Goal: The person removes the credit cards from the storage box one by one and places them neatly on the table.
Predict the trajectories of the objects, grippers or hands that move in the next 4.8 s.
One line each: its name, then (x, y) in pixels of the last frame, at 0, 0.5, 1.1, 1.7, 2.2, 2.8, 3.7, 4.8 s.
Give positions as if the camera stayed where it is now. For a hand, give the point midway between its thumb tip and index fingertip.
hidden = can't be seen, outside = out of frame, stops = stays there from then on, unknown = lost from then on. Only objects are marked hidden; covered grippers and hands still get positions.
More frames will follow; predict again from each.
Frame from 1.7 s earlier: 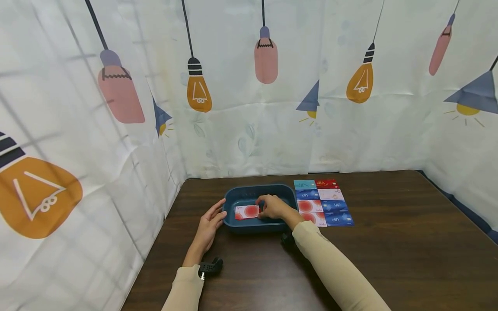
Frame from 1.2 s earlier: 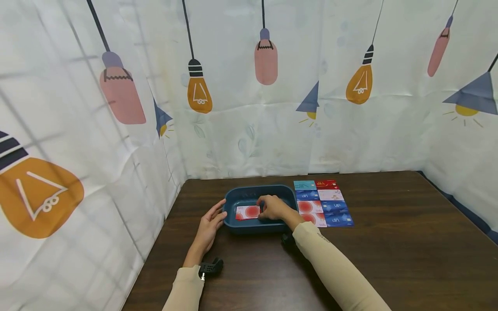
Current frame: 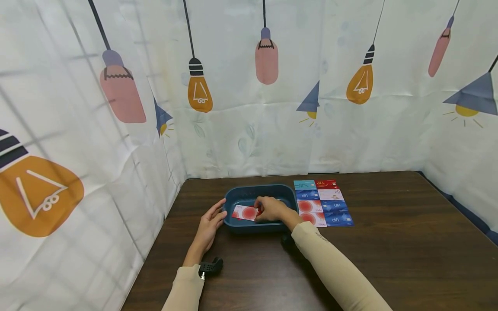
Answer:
white card with red circle: (245, 213) (244, 212) (244, 212) (247, 210) (246, 208) (247, 203) (260, 198) (279, 198)
right hand: (246, 216) (246, 217) (244, 217) (246, 213) (245, 207) (247, 200) (261, 196) (282, 196)

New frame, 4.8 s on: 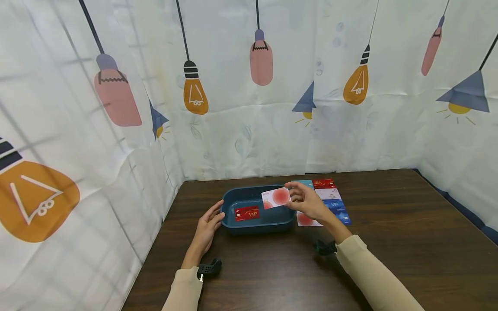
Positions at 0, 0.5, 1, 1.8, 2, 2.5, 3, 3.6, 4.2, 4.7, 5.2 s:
white card with red circle: (276, 198) (288, 198) (297, 200) (311, 205) (313, 208) (312, 211) (313, 216) (314, 225) (314, 230) stops
right hand: (279, 196) (291, 198) (301, 200) (316, 206) (318, 208) (317, 211) (317, 215) (318, 223) (318, 231) (319, 235) (319, 236)

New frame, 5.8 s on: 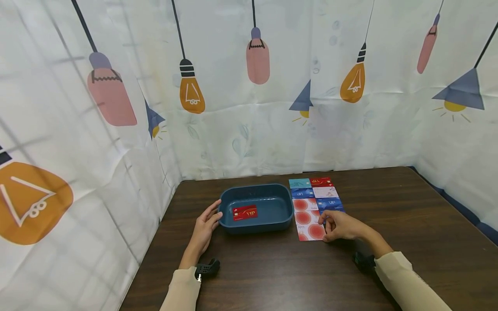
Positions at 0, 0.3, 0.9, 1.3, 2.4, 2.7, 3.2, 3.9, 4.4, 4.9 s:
right hand: (317, 234) (317, 235) (316, 235) (316, 235) (316, 231) (311, 222) (286, 208) (243, 207) (241, 211) (243, 214)

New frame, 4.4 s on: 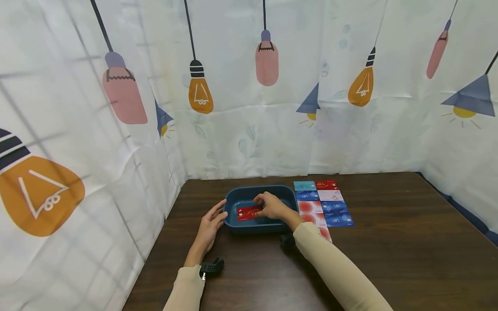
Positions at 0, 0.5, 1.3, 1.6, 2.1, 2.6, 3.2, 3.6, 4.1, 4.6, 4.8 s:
red VIP card: (250, 213) (249, 214) (250, 215) (251, 215) (251, 212) (250, 207) (249, 206) (248, 204) (248, 201) (249, 197) (252, 195)
right hand: (246, 211) (248, 215) (251, 217) (251, 217) (250, 212) (249, 206) (248, 204) (247, 202) (247, 199) (249, 195) (253, 193)

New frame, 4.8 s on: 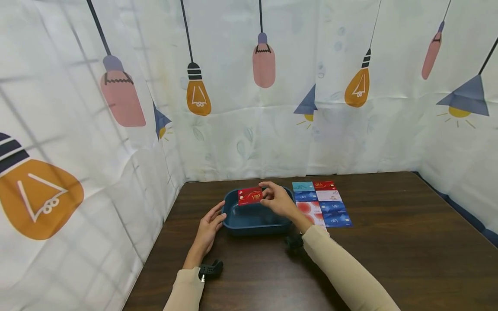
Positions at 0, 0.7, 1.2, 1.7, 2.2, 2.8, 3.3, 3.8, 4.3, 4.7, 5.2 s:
red VIP card: (251, 196) (267, 197) (282, 200) (297, 204) (313, 210) (328, 215) (333, 218) (339, 223) (343, 229) (344, 232) (344, 233)
right hand: (251, 194) (270, 195) (286, 200) (302, 205) (318, 209) (333, 216) (339, 218) (345, 222) (349, 227) (352, 230) (351, 234)

